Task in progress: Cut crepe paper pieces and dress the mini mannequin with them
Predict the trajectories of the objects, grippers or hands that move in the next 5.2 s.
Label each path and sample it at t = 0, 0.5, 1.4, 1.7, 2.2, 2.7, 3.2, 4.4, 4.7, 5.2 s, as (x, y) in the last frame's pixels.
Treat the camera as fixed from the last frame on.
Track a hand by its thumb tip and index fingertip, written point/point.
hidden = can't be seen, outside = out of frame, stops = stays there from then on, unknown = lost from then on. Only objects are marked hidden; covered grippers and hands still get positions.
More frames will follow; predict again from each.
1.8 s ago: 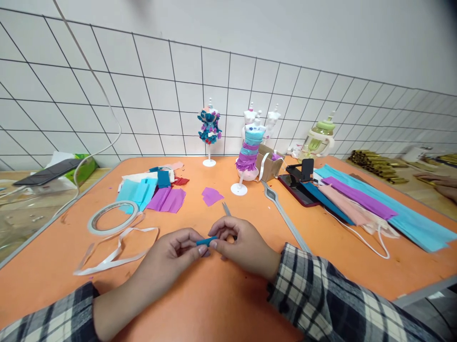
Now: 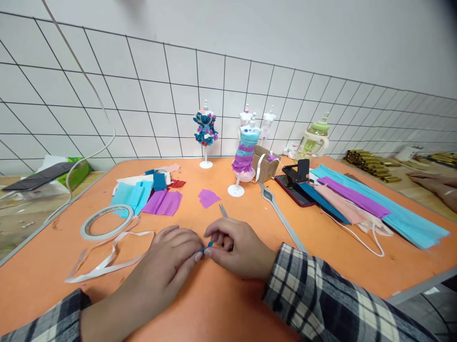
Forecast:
black-handled scissors: (224, 213) (232, 225) (214, 242) (206, 255) (207, 253) (207, 255) (224, 225) (218, 233) (221, 233) (208, 254)
teal crepe paper strip: (209, 245) (179, 217) (175, 214) (181, 222) (187, 226) (188, 228) (191, 235) (201, 246) (190, 232) (189, 230)
left hand: (199, 253)/(204, 259) (182, 223)/(185, 235) (177, 221)/(180, 233) (180, 229)/(183, 242) (186, 234)/(187, 253) (185, 233)/(188, 252) (191, 236)/(193, 253) (201, 249)/(207, 249) (189, 235)/(191, 239) (188, 234)/(190, 238)
right hand: (209, 247)/(207, 240) (235, 230)/(234, 226) (210, 255)/(204, 240) (198, 291)/(207, 262) (198, 285)/(203, 262) (201, 280)/(205, 264) (210, 239)/(213, 222) (210, 247)/(209, 229) (207, 249)/(211, 234) (198, 288)/(209, 264)

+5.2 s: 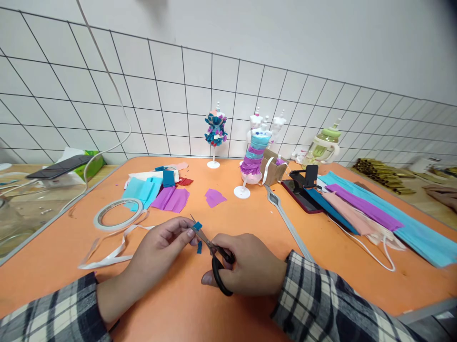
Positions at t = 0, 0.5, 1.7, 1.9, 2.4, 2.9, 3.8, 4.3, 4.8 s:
black-handled scissors: (215, 253) (221, 251) (227, 233) (224, 235) (235, 230) (232, 239) (224, 255) (225, 250) (226, 225)
teal crepe paper strip: (197, 227) (198, 228) (211, 245) (211, 248) (210, 246) (198, 226) (196, 226) (196, 228) (179, 211)
left hand: (197, 231)/(198, 235) (197, 231)/(196, 236) (210, 247)/(212, 255) (210, 250)/(214, 258) (211, 251)/(216, 249) (199, 231)/(200, 234) (198, 229)/(197, 236) (198, 226)/(197, 232) (180, 212)/(182, 212)
right hand: (204, 285)/(215, 262) (204, 282)/(213, 262) (216, 249)/(213, 232) (218, 251)/(211, 235) (217, 249)/(217, 230) (214, 251)/(217, 236) (202, 279)/(210, 264) (209, 267)/(211, 248) (220, 262)/(223, 233)

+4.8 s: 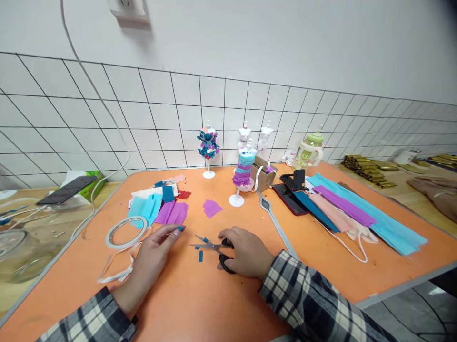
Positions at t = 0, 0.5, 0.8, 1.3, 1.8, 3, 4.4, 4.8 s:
black-handled scissors: (217, 249) (221, 242) (221, 239) (208, 228) stops
teal crepe paper strip: (181, 228) (182, 236) (177, 227) (176, 238) hidden hidden hidden (204, 240)
left hand: (182, 230)/(183, 228) (183, 234)/(185, 224) (177, 227)/(176, 220) (178, 237)/(178, 230) (167, 239)/(174, 236) (190, 229)/(193, 227) (199, 241)/(199, 244) (203, 243)/(203, 244)
right hand: (220, 268)/(220, 243) (225, 254)/(227, 236) (225, 249)/(223, 236) (203, 264)/(205, 265) (207, 245)/(213, 238) (270, 154)/(266, 154) (209, 246)/(208, 247) (207, 238)/(206, 240)

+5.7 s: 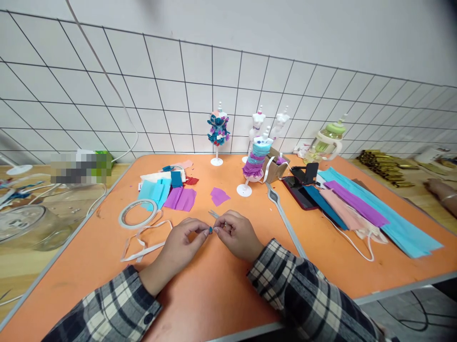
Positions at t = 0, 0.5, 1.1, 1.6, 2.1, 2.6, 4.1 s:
teal crepe paper strip: (211, 230) (210, 236) stops
left hand: (208, 231)/(210, 236) (204, 238)/(207, 244) (204, 241)/(209, 246) (204, 241)/(207, 247) (209, 239)/(209, 240) (210, 236)/(206, 247) (208, 236)/(207, 245)
right hand: (217, 229)/(215, 230) (212, 236)/(210, 234) (211, 241)/(215, 239) (210, 242)/(209, 235) (215, 242)/(213, 241) (214, 241)/(214, 240) (214, 238)/(215, 238)

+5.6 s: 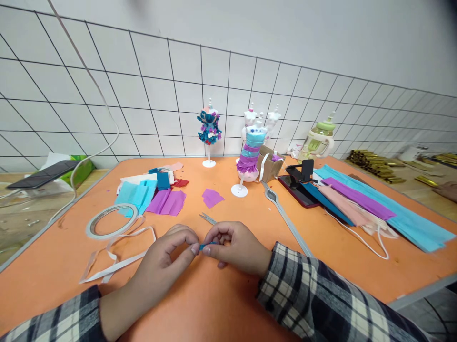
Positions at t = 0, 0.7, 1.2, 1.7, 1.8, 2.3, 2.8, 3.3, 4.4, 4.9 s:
teal crepe paper strip: (202, 247) (204, 242) (201, 238) (202, 232) (209, 231) (211, 241) (208, 236) (198, 259) (207, 241) (201, 251)
left hand: (199, 244)/(196, 257) (194, 240)/(192, 253) (193, 236)/(190, 248) (189, 229)/(189, 230) (187, 225)/(189, 213) (195, 244)/(200, 248) (196, 241)/(196, 247) (202, 252)/(200, 261) (198, 247)/(198, 253) (209, 243)/(207, 250)
right hand: (198, 253)/(204, 248) (218, 241)/(213, 238) (206, 242)/(210, 240) (214, 234)/(216, 235) (217, 234)/(218, 235) (212, 242)/(209, 243) (219, 227)/(213, 225) (203, 248)/(199, 240) (212, 238)/(209, 233) (214, 235)/(208, 239)

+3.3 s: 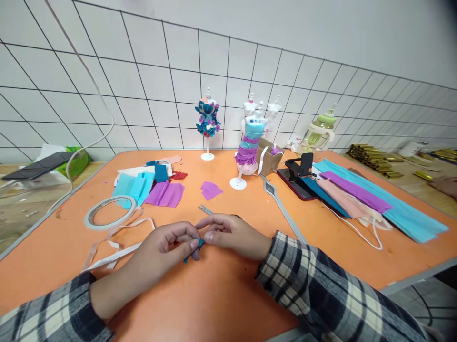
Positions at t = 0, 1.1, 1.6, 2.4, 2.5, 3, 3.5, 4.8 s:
teal crepe paper strip: (196, 248) (205, 231) (199, 240) (201, 236) (201, 236) (198, 239) (197, 237) (199, 236)
left hand: (200, 241)/(198, 250) (195, 237)/(195, 243) (207, 233)/(205, 240) (203, 236)/(204, 238) (203, 234)/(204, 239) (203, 236)/(203, 242) (201, 232)/(200, 236) (199, 234)/(201, 236)
right hand: (200, 237)/(197, 230) (209, 229)/(207, 224) (211, 225)/(205, 229) (208, 235)/(200, 238) (208, 233)/(201, 233) (208, 235)/(193, 224) (221, 223)/(210, 205) (203, 237)/(202, 227)

